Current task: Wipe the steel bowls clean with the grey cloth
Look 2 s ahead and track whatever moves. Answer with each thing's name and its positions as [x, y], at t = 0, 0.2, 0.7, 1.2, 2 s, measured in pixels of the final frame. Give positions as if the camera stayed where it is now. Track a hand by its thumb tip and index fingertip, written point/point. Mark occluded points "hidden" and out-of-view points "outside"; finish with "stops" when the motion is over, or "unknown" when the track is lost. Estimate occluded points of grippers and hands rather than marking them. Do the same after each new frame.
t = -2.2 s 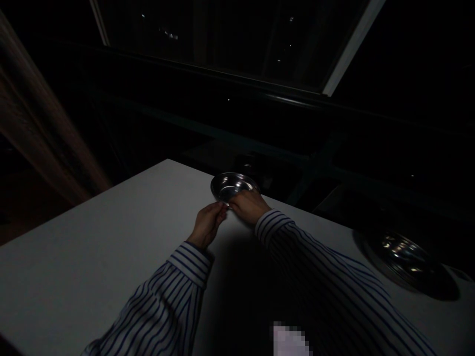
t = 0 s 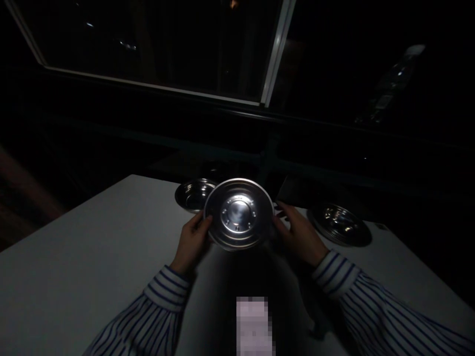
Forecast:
round steel bowl: [239, 213] [260, 230] [273, 243] [278, 244] [288, 232]
grey cloth: [301, 292] [301, 292] [301, 292] [364, 304] [358, 267]
left hand: [214, 216]/[214, 208] [239, 228]/[238, 222] [253, 237]/[252, 235] [258, 240]/[254, 239] [302, 251]/[301, 249]
right hand: [274, 219]/[272, 204] [291, 230]/[283, 222] [334, 263]/[326, 251] [344, 271]/[335, 264] [332, 256]/[322, 224]

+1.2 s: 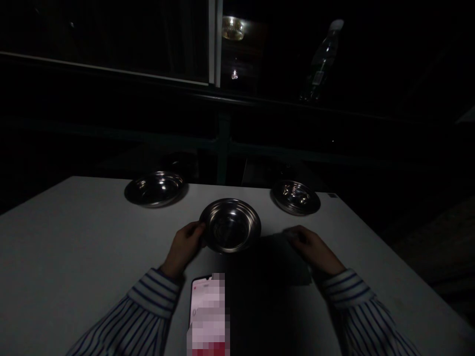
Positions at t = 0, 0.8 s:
round steel bowl: [230, 224] [227, 210]
grey cloth: [284, 260] [254, 226]
left hand: [207, 224]/[208, 225] [238, 226]/[239, 224]
right hand: [289, 238]/[284, 234] [262, 224]/[257, 197]

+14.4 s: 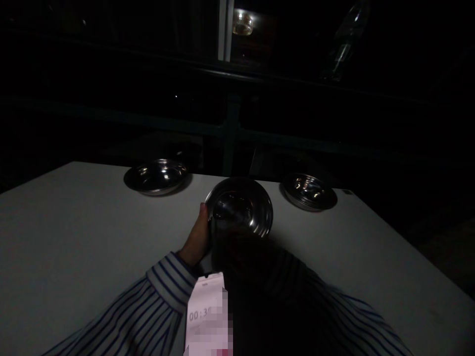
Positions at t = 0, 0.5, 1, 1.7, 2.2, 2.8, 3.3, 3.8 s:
grey cloth: [230, 239] [231, 240] [231, 238] [243, 236] [233, 238] [229, 237] [229, 236] [236, 237]
right hand: [228, 253]/[220, 244] [218, 261]/[212, 246] [219, 258]/[214, 243] [227, 263]/[221, 247] [227, 253]/[219, 244] [225, 253]/[217, 244] [228, 255]/[219, 245] [229, 255]/[222, 241]

